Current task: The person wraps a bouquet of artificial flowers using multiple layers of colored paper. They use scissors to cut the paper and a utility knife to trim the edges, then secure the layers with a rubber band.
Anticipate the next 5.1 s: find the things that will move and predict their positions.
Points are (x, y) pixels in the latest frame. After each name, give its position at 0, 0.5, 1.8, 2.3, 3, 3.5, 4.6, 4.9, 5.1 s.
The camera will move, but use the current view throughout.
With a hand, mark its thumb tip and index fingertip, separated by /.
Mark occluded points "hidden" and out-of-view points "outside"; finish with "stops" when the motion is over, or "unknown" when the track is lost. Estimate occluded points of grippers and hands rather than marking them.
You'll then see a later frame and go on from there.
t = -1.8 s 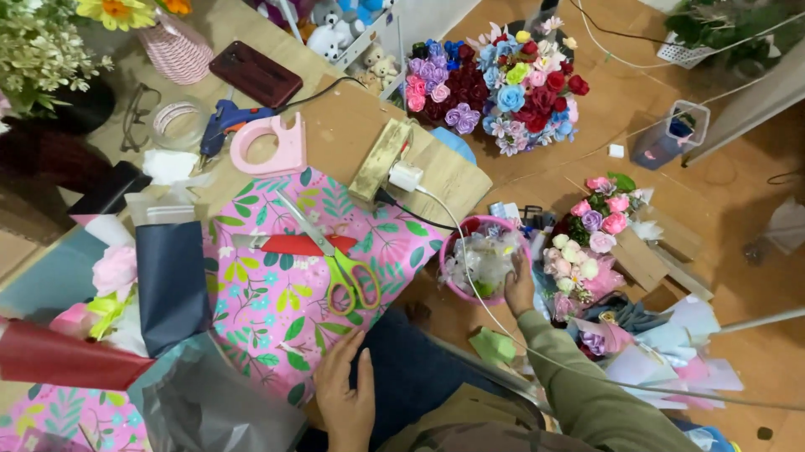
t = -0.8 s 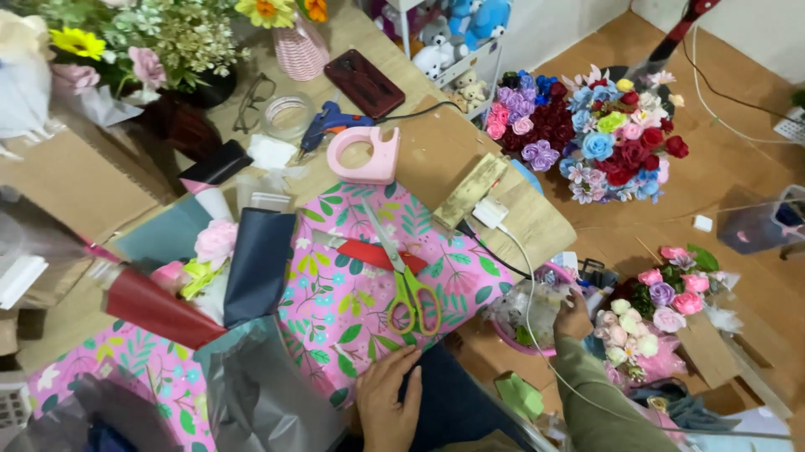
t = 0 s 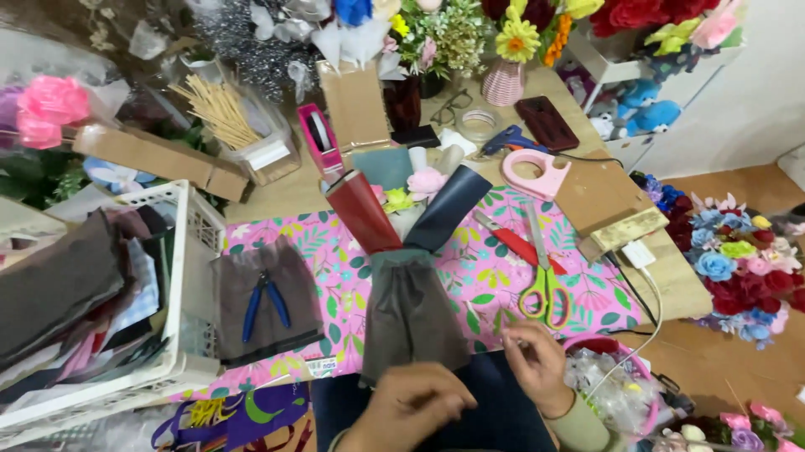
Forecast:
paper-wrapped flower bouquet: (402, 249) (402, 251) (418, 261) (419, 259) (347, 231) (329, 247) (373, 251) (372, 255) (370, 259)
green-handled scissors: (542, 270) (542, 270) (539, 270) (540, 274) (455, 357) (456, 350) (477, 334) (493, 332) (500, 335)
dark translucent wrapping sheet: (396, 320) (417, 326) (446, 334) (457, 340) (419, 293) (414, 290) (452, 250) (455, 259) (453, 264)
dark translucent wrapping sheet: (438, 314) (452, 313) (486, 317) (485, 324) (424, 265) (417, 261) (450, 222) stops
left hand: (463, 397)/(469, 406) (402, 323)/(388, 292) (416, 304)/(361, 282) (424, 301)/(352, 275) (397, 290)/(320, 288) (394, 299)/(313, 312) (366, 257)/(348, 259) (365, 276)/(351, 260) (365, 281)/(351, 264)
right hand: (508, 339)/(505, 332) (436, 310)/(437, 277) (510, 294)/(548, 267) (541, 304)/(555, 306) (478, 404)/(497, 393) (471, 400)/(487, 390) (492, 379)/(502, 362) (509, 378)/(521, 360) (514, 381)/(525, 363)

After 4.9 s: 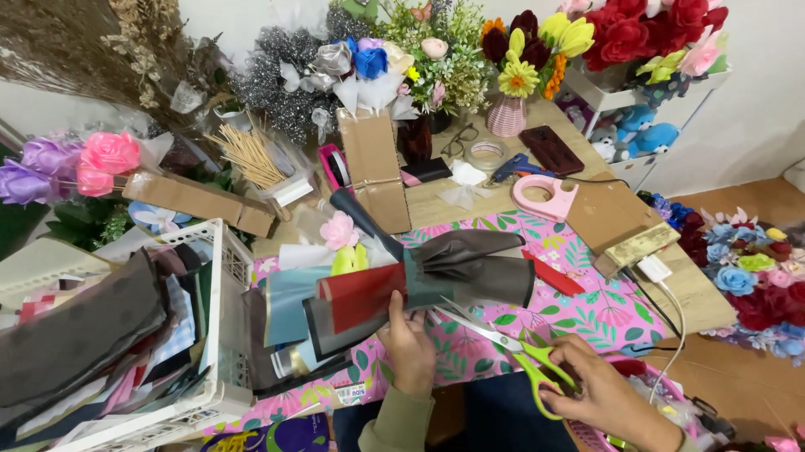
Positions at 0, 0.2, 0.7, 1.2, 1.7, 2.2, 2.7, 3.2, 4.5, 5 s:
paper-wrapped flower bouquet: (398, 279) (396, 282) (408, 286) (411, 284) (412, 284) (413, 286) (409, 281) (407, 272) (435, 275) (439, 276)
green-handled scissors: (521, 349) (527, 352) (505, 345) (502, 344) (502, 346) (498, 347) (520, 365) (524, 302) (554, 313) (554, 313)
dark translucent wrapping sheet: (478, 279) (475, 282) (492, 297) (494, 303) (495, 306) (495, 306) (486, 315) (465, 344) (495, 356) (512, 327)
dark translucent wrapping sheet: (475, 244) (472, 246) (491, 260) (496, 268) (496, 269) (496, 269) (497, 282) (488, 318) hidden hidden
left hand: (395, 297)/(379, 283) (395, 302)/(381, 287) (411, 307)/(399, 297) (412, 304)/(402, 292) (414, 306)/(403, 293) (412, 309)/(401, 297) (398, 300)/(385, 278) (377, 285)/(366, 265) (406, 267)/(389, 255) (441, 303)/(377, 264)
right hand: (541, 394)/(552, 374) (547, 396)/(556, 377) (528, 387)/(544, 374) (519, 384)/(532, 375) (519, 386)/(529, 375) (515, 384)/(525, 377) (560, 406)/(549, 394) (535, 328)/(549, 316) (468, 321)/(480, 292) (493, 304)/(496, 284)

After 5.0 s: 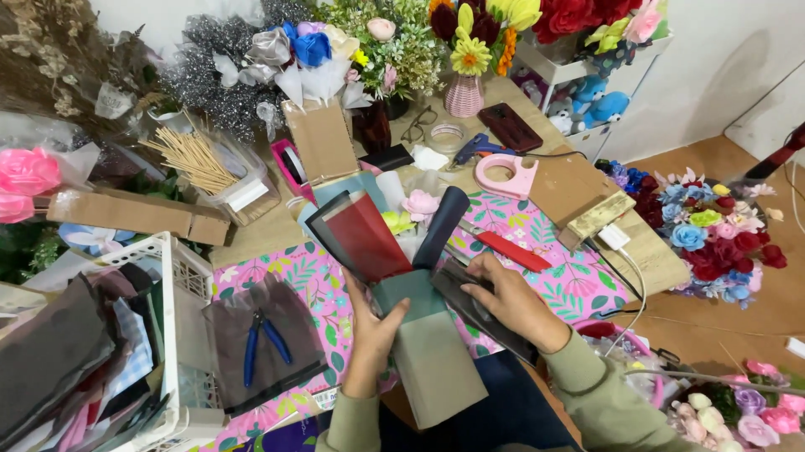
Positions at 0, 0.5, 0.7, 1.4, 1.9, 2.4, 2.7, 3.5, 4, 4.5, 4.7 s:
paper-wrapped flower bouquet: (406, 270) (412, 271) (413, 271) (409, 272) (410, 270) (408, 264) (412, 262) (405, 253) stops
dark translucent wrapping sheet: (484, 311) (469, 287) (466, 285) (505, 298) (510, 299) (518, 305) (521, 309) (508, 334) (377, 380) (231, 442) (233, 424)
dark translucent wrapping sheet: hidden hidden hidden hidden hidden (473, 319) (474, 301) stops
left hand: (412, 296)/(342, 263) (416, 300)/(345, 270) (417, 301)/(346, 272) (404, 304)/(337, 277) (403, 301)/(335, 278) (401, 295)/(334, 271) (405, 289)/(342, 268) (404, 345)/(417, 293) (316, 392)/(308, 379) outside outside
right hand: (464, 290)/(465, 270) (447, 299)/(456, 284) (447, 298)/(453, 285) (456, 293)/(456, 293) (466, 292)/(468, 295) (513, 269)/(508, 270) (536, 264)/(532, 266) (519, 283)/(523, 291) (398, 334)/(392, 313) (278, 384)/(269, 375) (265, 328)/(268, 320)

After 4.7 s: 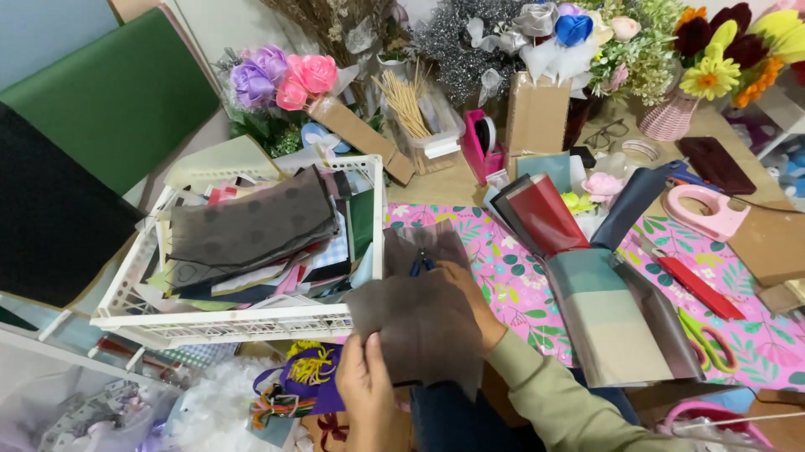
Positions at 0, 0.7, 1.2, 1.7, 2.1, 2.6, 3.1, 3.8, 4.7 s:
dark translucent wrapping sheet: (418, 331) (431, 270) (425, 268) (432, 275) stops
dark translucent wrapping sheet: (662, 320) (662, 320) (662, 320) (665, 317) (667, 315) (672, 321) (655, 286) (663, 286) (691, 306)
blue-handled pliers: (423, 264) (484, 249) (444, 275) (453, 273) stops
left hand: (371, 341)/(375, 332) (401, 273)/(397, 244) (407, 268)/(404, 244) (529, 301)/(534, 293) (635, 307)/(629, 284) (633, 273)/(623, 265) (632, 265)/(626, 266) (625, 263)/(619, 271) (616, 261)/(615, 268)
right hand: (441, 266)/(435, 262) (493, 271)/(491, 248) (459, 300)/(453, 276) (632, 300)/(640, 274) (651, 273)/(655, 258) (659, 274)/(662, 250) (665, 280)/(661, 256) (672, 298)/(667, 268) (691, 311)/(683, 303)

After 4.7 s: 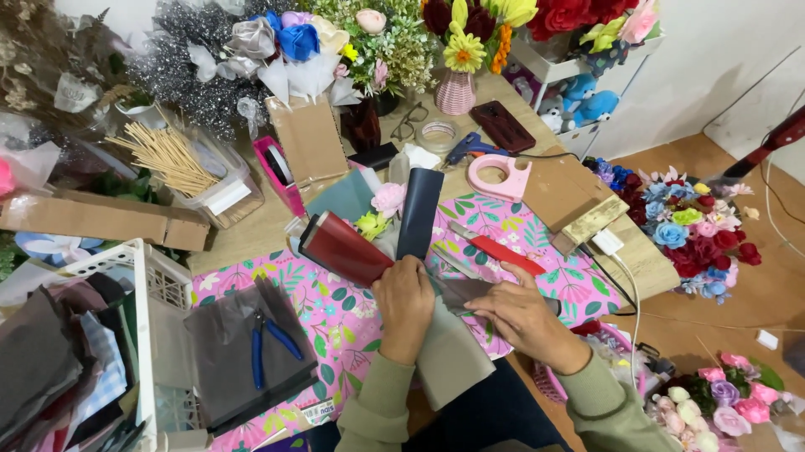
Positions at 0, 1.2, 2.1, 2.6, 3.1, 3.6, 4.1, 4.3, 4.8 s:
dark translucent wrapping sheet: (484, 296) (545, 326) (481, 301) (491, 297) (524, 312) (545, 316) (547, 325) (544, 323) (504, 346)
left hand: (419, 270)/(421, 275) (436, 286)/(419, 247) (462, 308)/(457, 303) (451, 316)/(445, 303) (415, 310)/(413, 299) (408, 286)/(414, 274) (457, 290)/(438, 268) (463, 291)/(438, 249) (476, 332)/(488, 299)
right hand: (477, 310)/(468, 306) (575, 289)/(583, 271) (482, 317)/(475, 305) (485, 314)/(477, 305) (504, 308)/(494, 291) (542, 289)/(540, 270) (543, 294)/(539, 275) (545, 293)/(539, 273) (528, 289)/(533, 267)

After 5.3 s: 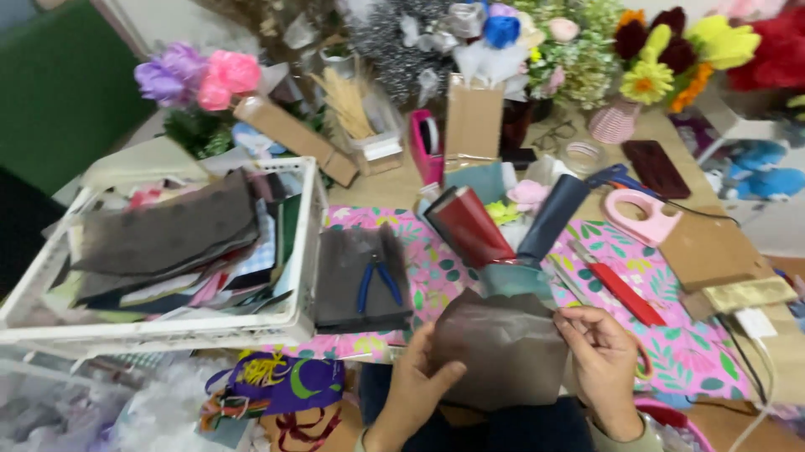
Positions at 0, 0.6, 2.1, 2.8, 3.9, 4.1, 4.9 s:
paper-wrapped flower bouquet: (513, 261) (513, 261) (513, 261) (520, 265) (517, 263) (528, 265) (540, 263)
dark translucent wrapping sheet: (501, 352) (352, 274) (364, 268) (382, 277) stops
left hand: (462, 363)/(443, 322) (314, 296)/(307, 272) (350, 294)/(333, 260) (556, 334)/(512, 288) (532, 336)/(493, 288) (542, 340)/(507, 291) (516, 333)/(515, 326)
right hand: (560, 323)/(564, 311) (396, 308)/(380, 299) (399, 331)/(392, 312) (548, 273)/(557, 276) (585, 284)/(577, 273) (602, 293)/(596, 273) (564, 352)/(554, 328)

